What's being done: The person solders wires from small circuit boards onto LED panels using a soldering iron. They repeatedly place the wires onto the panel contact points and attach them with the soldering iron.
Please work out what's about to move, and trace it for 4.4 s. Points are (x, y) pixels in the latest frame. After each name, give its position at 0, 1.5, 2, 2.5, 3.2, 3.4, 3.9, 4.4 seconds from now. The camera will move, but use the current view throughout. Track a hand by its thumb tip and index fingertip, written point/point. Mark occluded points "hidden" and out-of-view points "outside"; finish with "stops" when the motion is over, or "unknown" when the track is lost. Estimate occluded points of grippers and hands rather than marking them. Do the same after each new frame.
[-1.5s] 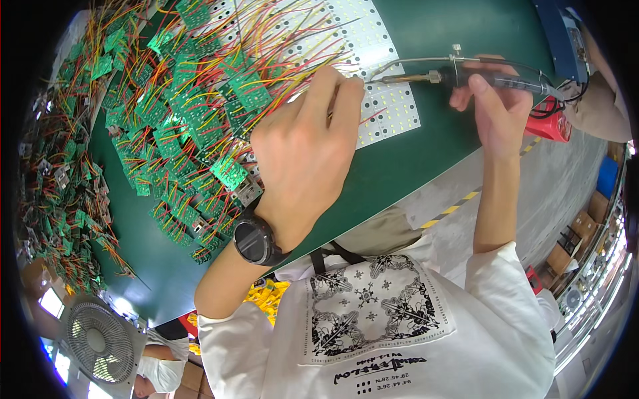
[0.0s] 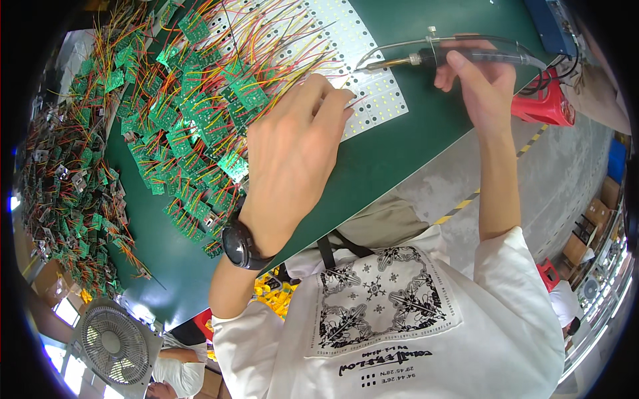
soldering iron with solder feed tube: (454, 57) (456, 63) (463, 56) (454, 37) (460, 26) stops
small green circuit board with wires: hidden hidden hidden (135, 298) (142, 281) (142, 282) (159, 305) (173, 300)
left hand: (344, 112)/(343, 102) (330, 105)/(336, 96) (332, 106)/(340, 97) (341, 120)/(337, 101) (146, 270)/(140, 273) (148, 266)/(141, 268) (152, 300)/(151, 293) (164, 294)/(158, 285)
right hand: (453, 55)/(445, 41) (457, 64)/(446, 46) (463, 56)/(451, 39) (459, 37)/(453, 28) (461, 27)/(453, 18) (462, 26)/(453, 18) (468, 27)/(456, 19) (472, 28)/(460, 19)

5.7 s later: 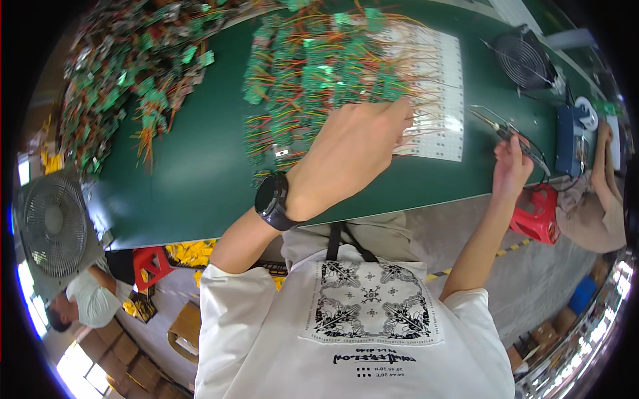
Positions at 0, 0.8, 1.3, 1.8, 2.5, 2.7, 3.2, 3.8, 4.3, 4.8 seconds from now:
soldering iron with solder feed tube: (511, 138) (513, 150) (504, 155) (502, 155) (510, 148) (510, 153) (501, 158) (501, 158) (504, 158) (505, 150)
left hand: (401, 128)/(398, 119) (420, 142)/(426, 135) (419, 143)/(426, 135) (422, 141)/(427, 134) (429, 158)/(431, 152) (425, 152)/(427, 148) (419, 147)/(427, 140) (422, 143)/(428, 139) (420, 146)/(426, 141) (434, 148)/(444, 131)
right hand: (515, 139)/(512, 130) (515, 150)/(515, 140) (502, 154)/(502, 143) (501, 154)/(503, 142) (512, 149)/(507, 139) (509, 153)/(504, 143) (501, 157)/(500, 145) (501, 157)/(501, 145) (505, 158)/(504, 145) (508, 152)/(507, 143)

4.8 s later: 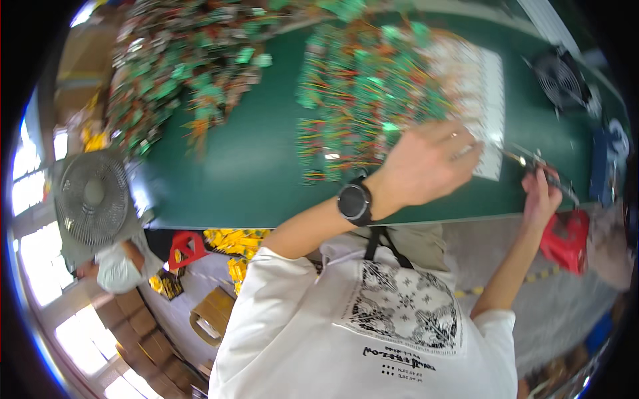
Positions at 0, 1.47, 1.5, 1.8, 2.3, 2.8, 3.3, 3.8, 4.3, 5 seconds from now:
small green circuit board with wires: hidden (245, 177) (244, 173) (249, 159) (263, 166) (255, 182) (322, 191) hidden hidden hidden
left hand: (468, 164)/(477, 148) (240, 175)/(238, 167) (239, 173)/(236, 166) (238, 155)/(231, 160) (262, 167)/(252, 176) (247, 171)/(247, 166) (324, 163)/(329, 151) (466, 168)/(470, 160) stops

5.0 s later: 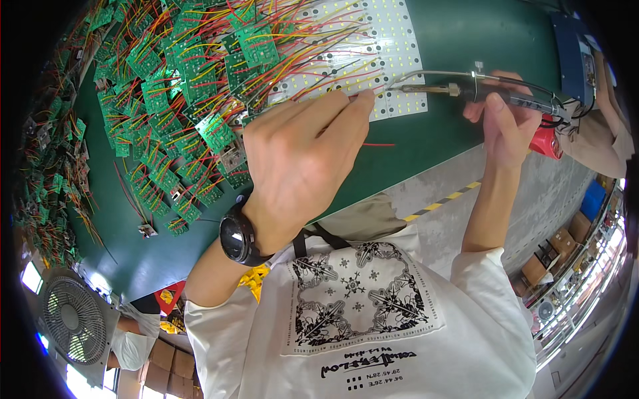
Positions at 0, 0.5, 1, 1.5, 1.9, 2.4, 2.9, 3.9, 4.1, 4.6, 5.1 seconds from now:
soldering iron with solder feed tube: (489, 94) (492, 95) (500, 85) (494, 89) (491, 91) (490, 93) (493, 99) (489, 100) (492, 99) (517, 72) (527, 55)
left hand: (357, 112)/(364, 100) (359, 112)/(364, 101) (373, 117)/(377, 106) (367, 140)/(367, 132) (369, 133)/(356, 130) (360, 130)/(362, 118) (347, 119)/(354, 107) (346, 121)/(352, 109) (347, 119)/(352, 107) (348, 123)/(351, 113) (357, 118)/(351, 111)
right hand: (493, 96)/(489, 69) (493, 97)/(492, 73) (503, 86)/(496, 66) (493, 89)/(487, 67) (492, 91)/(488, 70) (490, 93)/(487, 70) (494, 103)/(493, 76) (489, 104)/(490, 75) (494, 105)/(493, 74) (514, 74)/(508, 58) (527, 53)/(520, 44)

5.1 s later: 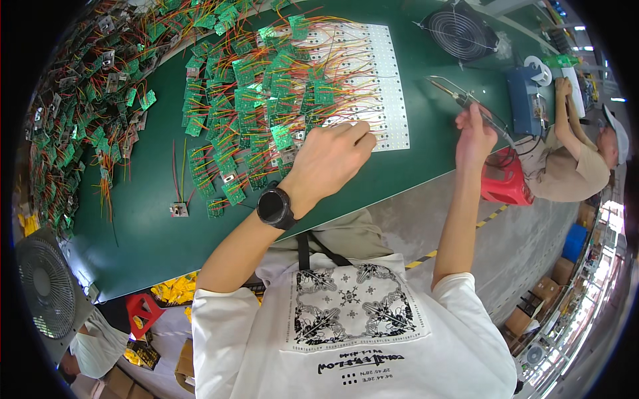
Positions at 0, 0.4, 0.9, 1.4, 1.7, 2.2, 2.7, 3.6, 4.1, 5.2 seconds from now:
soldering iron with solder feed tube: (476, 108) (473, 106) (475, 103) (470, 99) (471, 100) (473, 99) (478, 104) (469, 111) (455, 140) (454, 140)
small green circuit board with wires: hidden hidden hidden (96, 171) (142, 212) (159, 228) (155, 239) hidden hidden hidden
left hand: (367, 149)/(365, 144) (345, 152)/(347, 131) (138, 182)/(132, 183) (113, 166)/(110, 165) (141, 222)/(136, 215) (149, 226)/(145, 224) (142, 232)/(141, 225) (366, 163)/(370, 157) (362, 161)/(370, 152) (360, 161)/(367, 151)
right hand: (475, 106)/(472, 101) (476, 106)/(474, 103) (479, 105)/(474, 101) (477, 104)/(473, 100) (477, 103)/(472, 100) (478, 104)/(473, 100) (480, 106)/(477, 102) (471, 113)/(470, 105) (454, 138)/(453, 124) (455, 143)/(452, 127)

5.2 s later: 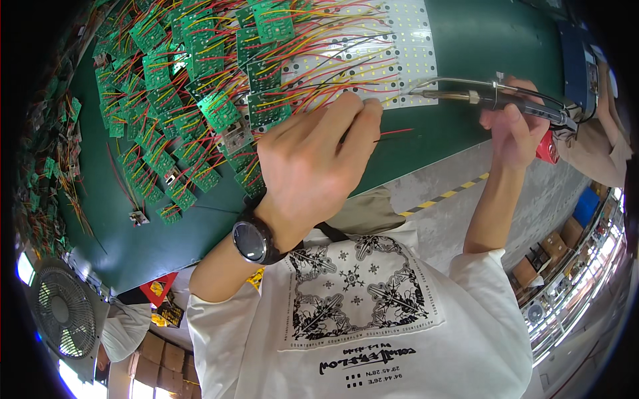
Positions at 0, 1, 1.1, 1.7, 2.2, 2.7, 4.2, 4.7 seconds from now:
soldering iron with solder feed tube: (506, 102) (509, 93) (510, 96) (499, 106) (498, 106) (497, 106) (541, 29) (538, 30)
left hand: (359, 122)/(371, 109) (374, 136)/(386, 121) (370, 133)/(384, 115) (360, 128)/(370, 115) (361, 128)/(371, 115) (361, 128)/(371, 116) (371, 124)/(373, 116) (374, 126)/(371, 120)
right hand: (509, 107)/(504, 80) (512, 93)/(505, 73) (511, 95)/(505, 74) (501, 111)/(500, 84) (500, 111)/(499, 84) (500, 111)/(499, 84) (547, 35)/(540, 27) (546, 39)/(540, 33)

